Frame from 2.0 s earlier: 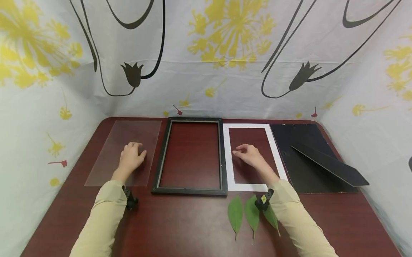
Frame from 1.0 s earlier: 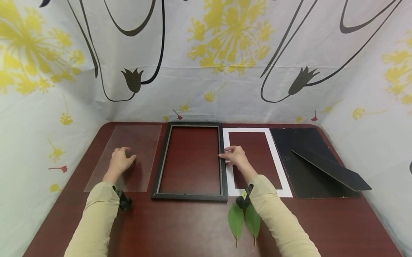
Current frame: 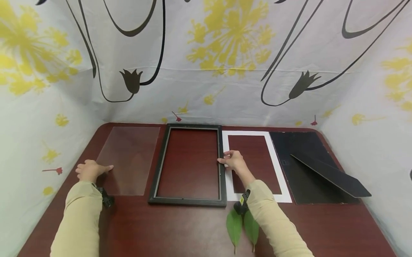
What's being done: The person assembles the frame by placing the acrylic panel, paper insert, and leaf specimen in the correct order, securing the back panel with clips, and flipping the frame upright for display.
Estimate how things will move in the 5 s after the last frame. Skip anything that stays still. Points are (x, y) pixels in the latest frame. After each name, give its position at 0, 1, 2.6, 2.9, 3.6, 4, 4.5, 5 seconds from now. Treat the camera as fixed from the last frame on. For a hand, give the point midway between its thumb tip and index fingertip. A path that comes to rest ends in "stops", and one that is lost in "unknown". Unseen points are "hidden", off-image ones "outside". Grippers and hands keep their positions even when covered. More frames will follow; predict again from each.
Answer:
clear acrylic panel: (124, 159) (125, 159) hidden hidden (134, 155) (145, 154) (157, 154) (170, 153)

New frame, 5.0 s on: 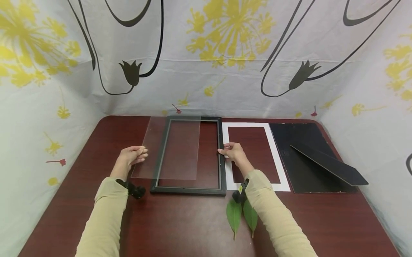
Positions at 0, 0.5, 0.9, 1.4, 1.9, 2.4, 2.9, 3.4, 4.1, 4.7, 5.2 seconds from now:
clear acrylic panel: (171, 146) (180, 147) (186, 149) (190, 149) (192, 150) (192, 151) stops
left hand: (146, 148) (155, 148) (161, 148) (165, 149) (167, 150) (167, 151) (167, 154) (167, 154) (168, 154) (167, 153) (166, 151)

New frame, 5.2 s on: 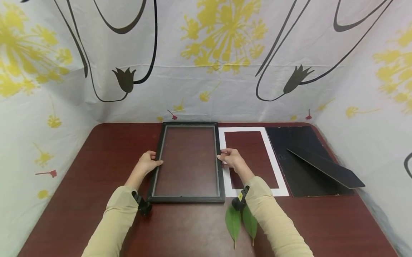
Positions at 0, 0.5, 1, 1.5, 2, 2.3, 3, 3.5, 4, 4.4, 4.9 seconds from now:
white paper mat insert: (249, 160) (249, 160) (249, 160) (249, 160) (249, 160) (249, 160) (250, 161) (251, 158) (252, 155) (256, 152) (252, 149)
right hand: (222, 154) (221, 156) (221, 155) (225, 155) (246, 152) (269, 155) (278, 158) (279, 154) (282, 150) (288, 148) (284, 145)

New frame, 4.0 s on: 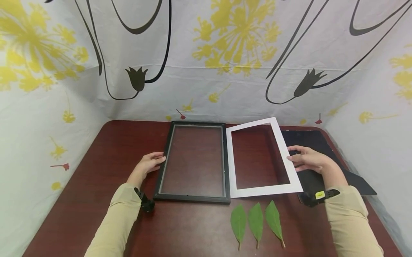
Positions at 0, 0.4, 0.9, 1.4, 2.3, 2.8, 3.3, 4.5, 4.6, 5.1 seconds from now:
white paper mat insert: (260, 157) (264, 155) (260, 152) (250, 153) (240, 158) (235, 158) (231, 157) (216, 157) (214, 157) (209, 157)
right hand: (290, 154) (297, 152) (293, 149) (283, 149) (272, 157) (267, 158) (262, 157) (246, 157) (245, 157) (240, 156)

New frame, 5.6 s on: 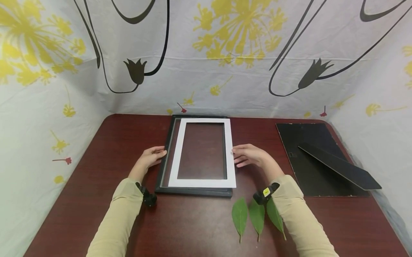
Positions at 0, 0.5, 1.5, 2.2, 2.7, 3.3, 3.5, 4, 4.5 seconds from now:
right hand: (236, 150) (230, 150) (229, 148) (233, 153) (231, 163) (226, 164) (223, 168) (211, 164) (198, 185)

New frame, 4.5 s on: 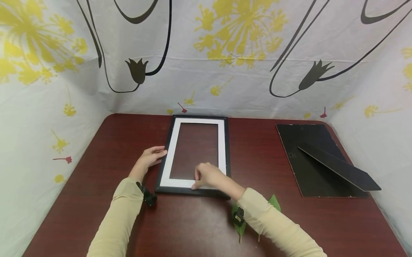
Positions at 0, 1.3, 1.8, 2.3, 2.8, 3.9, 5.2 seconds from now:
green leaf: (239, 222) (239, 222) (239, 222) (239, 222) (239, 222) (240, 217) (236, 167)
right hand: (199, 185) (197, 186) (200, 186) (217, 182) (235, 186) (247, 202) (238, 155)

